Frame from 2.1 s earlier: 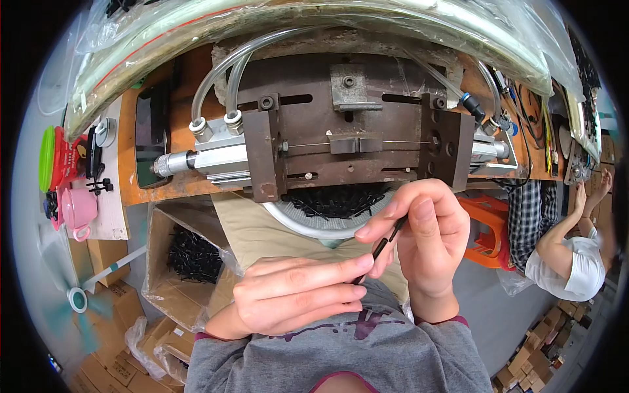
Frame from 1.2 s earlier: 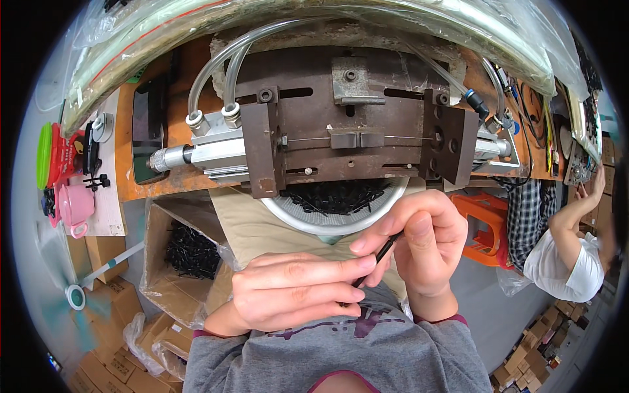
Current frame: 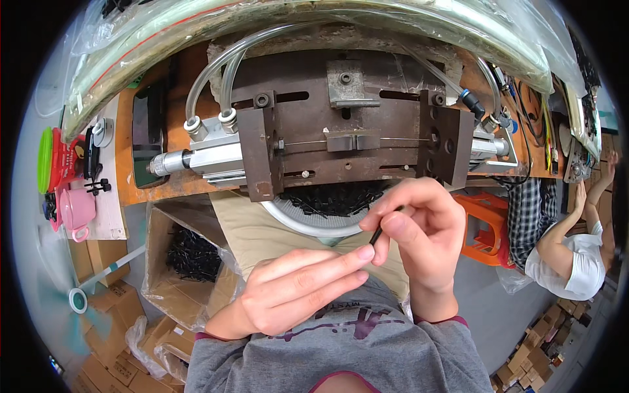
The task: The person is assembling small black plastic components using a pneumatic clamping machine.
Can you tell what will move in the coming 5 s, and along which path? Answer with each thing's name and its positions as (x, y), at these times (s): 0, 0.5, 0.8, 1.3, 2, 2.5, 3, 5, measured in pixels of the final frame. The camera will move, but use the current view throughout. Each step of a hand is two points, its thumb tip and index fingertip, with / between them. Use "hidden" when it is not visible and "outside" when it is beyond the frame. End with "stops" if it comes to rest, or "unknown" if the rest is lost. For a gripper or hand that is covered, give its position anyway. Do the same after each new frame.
black plastic stake: (377, 233) (390, 217) (385, 209) (355, 131) (352, 130) hidden hidden hidden
bunch of black plastic stakes: hidden hidden hidden hidden hidden outside outside (459, 201)
left hand: (346, 288)/(359, 272) (343, 272)/(358, 258) (349, 268)/(362, 251) (351, 202)/(357, 182) (346, 203)/(349, 188) (356, 263)/(360, 237) (358, 269)/(362, 247) (353, 216)/(354, 193)
right hand: (386, 217)/(378, 199) (377, 216)/(382, 200) (373, 213)/(389, 181) (394, 215)/(405, 197) outside outside outside (428, 203)/(426, 194)

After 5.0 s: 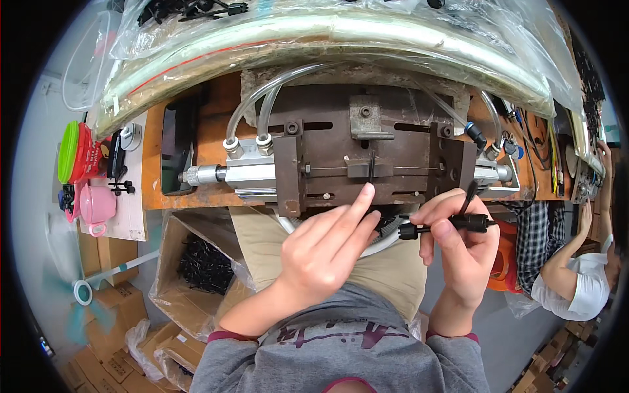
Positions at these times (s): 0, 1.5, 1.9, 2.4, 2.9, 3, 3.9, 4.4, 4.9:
bunch of black plastic stakes: (460, 222) (428, 221) (480, 219) (471, 243) (410, 264) (401, 229) hidden hidden hidden
black plastic stake: hidden (411, 247) (374, 169) (371, 158) (371, 171) (371, 171) hidden hidden hidden
black plastic stake: hidden hidden hidden hidden (386, 265) (395, 261) (371, 159) hidden hidden
black plastic stake: hidden hidden hidden hidden hidden hidden (477, 235) (391, 214) (369, 155)
left hand: (367, 236)/(369, 215) (382, 289)/(386, 259) (363, 241)/(368, 221) (362, 226)/(370, 207) (406, 285)/(402, 246) (393, 277)/(392, 237) (365, 226)/(368, 207) (372, 269)/(385, 248) (363, 222)/(367, 206)
right hand: (433, 224)/(431, 216) (422, 235)/(408, 232) (468, 220)/(445, 200) (449, 222)/(446, 204) (397, 233)/(404, 198) (405, 216)/(407, 186) (470, 236)/(447, 226) (395, 239)/(396, 221) (367, 232)/(370, 222)

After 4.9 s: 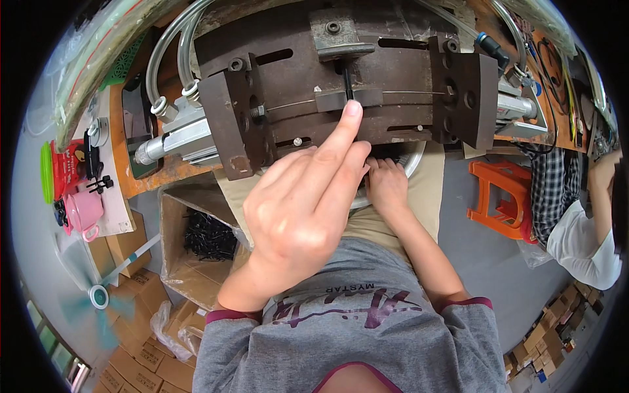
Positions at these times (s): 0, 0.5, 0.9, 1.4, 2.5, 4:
black plastic stake: (349, 84) (350, 85) (357, 124) hidden hidden hidden
pair of black plastic stakes: hidden (382, 187) (392, 229) (367, 240) (357, 234) hidden
left hand: (352, 170)/(353, 149) (350, 173)/(351, 149) (339, 223)/(333, 209) (357, 231)/(362, 225) (347, 242)/(371, 242) (363, 218)/(368, 185)
right hand: (369, 177)/(370, 166) (379, 194)/(381, 183) (390, 237)/(389, 215) (363, 254)/(369, 246) (372, 191)/(367, 180) (364, 372)/outside

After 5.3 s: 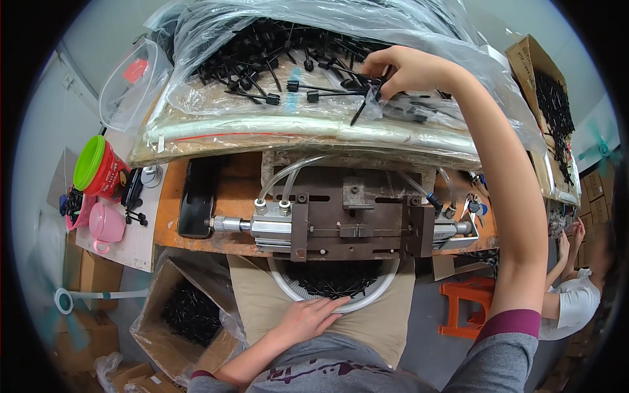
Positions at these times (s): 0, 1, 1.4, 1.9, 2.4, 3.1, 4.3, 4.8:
black plastic stake: (377, 83) (362, 277) (358, 227) (355, 223) (353, 223) hidden hidden hidden
left hand: (338, 316)/(346, 298) (358, 296)/(360, 264) (359, 281)/(360, 264) (351, 274)/(355, 259) (352, 274)/(355, 259) outside/(447, 392) outside outside
right hand: (384, 97)/(364, 76) (374, 258)/(360, 234) (388, 263)/(397, 223) (387, 279)/(395, 260) (380, 290)/(385, 276) (380, 311)/(384, 301) (374, 304)/(377, 294) (366, 311)/(367, 300)

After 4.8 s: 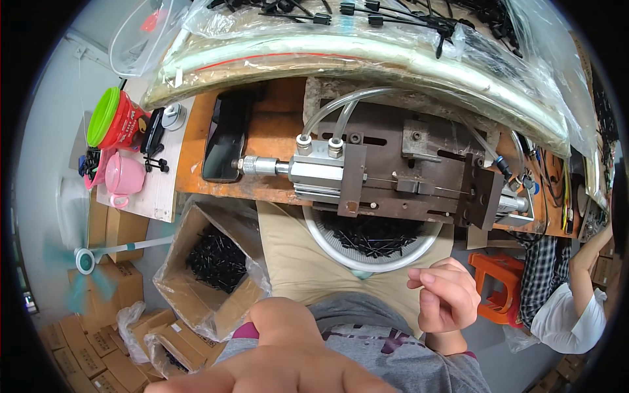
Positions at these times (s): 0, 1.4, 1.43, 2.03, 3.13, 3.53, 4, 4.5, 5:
bunch of black plastic stakes: hidden hidden hidden hidden outside (499, 37) (467, 228) (443, 253) (475, 252)
black plastic stake: hidden hidden hidden hidden hidden hidden hidden (428, 264) (413, 182)
left hand: outside outside outside outside outside (364, 338)/(352, 349) (386, 374)/outside (411, 299)/(425, 265) (399, 239)/(408, 222)
right hand: (415, 285)/(421, 274) (421, 282)/(424, 270) (420, 282)/(425, 270) (470, 133)/(457, 96) (422, 1)/outside (468, 21)/(471, 15) (466, 200)/(469, 168) (438, 229)/(439, 206) (457, 236)/(469, 218)

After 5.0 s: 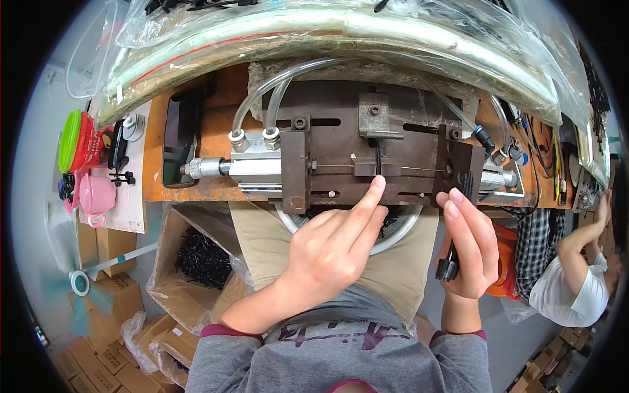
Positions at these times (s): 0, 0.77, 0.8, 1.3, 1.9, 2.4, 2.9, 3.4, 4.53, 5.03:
bunch of black plastic stakes: (455, 241) (438, 244) (438, 245) (454, 240) hidden hidden hidden hidden hidden hidden
black plastic stake: hidden hidden hidden hidden (435, 221) (410, 201) (384, 156) hidden hidden hidden
left hand: (368, 227)/(375, 209) (368, 226)/(374, 208) (369, 227)/(375, 208) (368, 240)/(378, 218) (369, 225)/(376, 206) (367, 226)/(375, 206) (351, 278)/(355, 253) (375, 278)/(369, 274) (371, 251)/(360, 243) (395, 257)/(389, 244)
right hand: (433, 222)/(444, 202) (421, 235)/(428, 218) (421, 234)/(427, 219) (405, 233)/(446, 211) (402, 246)/(428, 232) (394, 242)/(404, 229) (379, 224)/(383, 212) (389, 205)/(394, 194) (371, 247)/(361, 229) unknown

